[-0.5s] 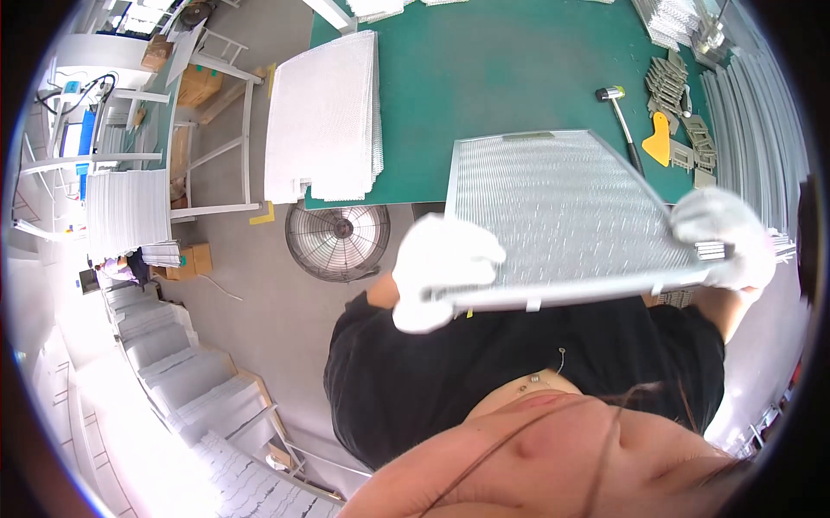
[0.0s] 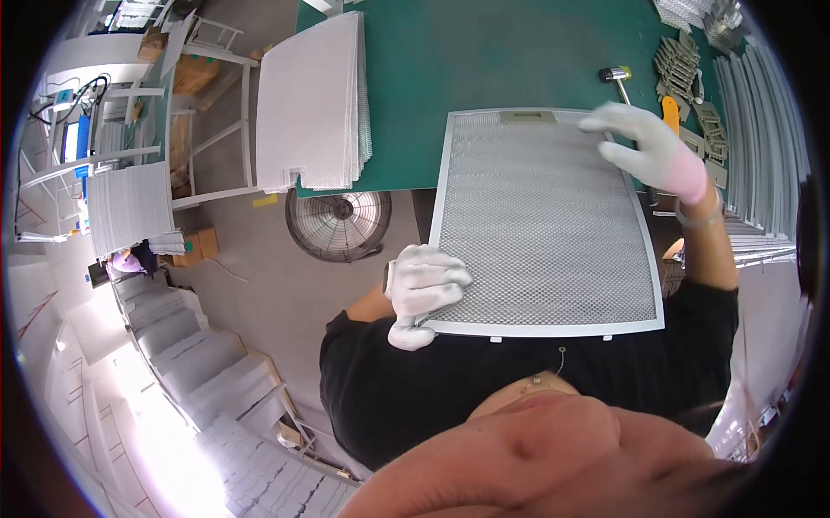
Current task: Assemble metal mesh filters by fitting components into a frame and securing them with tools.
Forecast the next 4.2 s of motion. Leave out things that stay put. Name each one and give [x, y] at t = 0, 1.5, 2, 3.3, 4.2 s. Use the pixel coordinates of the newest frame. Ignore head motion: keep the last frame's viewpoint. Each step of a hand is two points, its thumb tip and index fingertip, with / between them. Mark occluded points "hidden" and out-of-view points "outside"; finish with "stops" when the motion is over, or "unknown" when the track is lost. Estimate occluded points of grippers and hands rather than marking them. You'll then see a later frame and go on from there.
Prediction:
metal mesh filter panel: [542, 218] [543, 218] [543, 219] [541, 66] [551, 37]
left hand: [422, 333]/[451, 292] [436, 329]/[455, 290] [434, 328]/[455, 291] [469, 63]/outside [417, 23]/outside
right hand: [612, 143]/[593, 126] [541, 148]/[517, 133] [474, 108]/[468, 108] [722, 118]/[723, 78] [691, 72]/[729, 72]

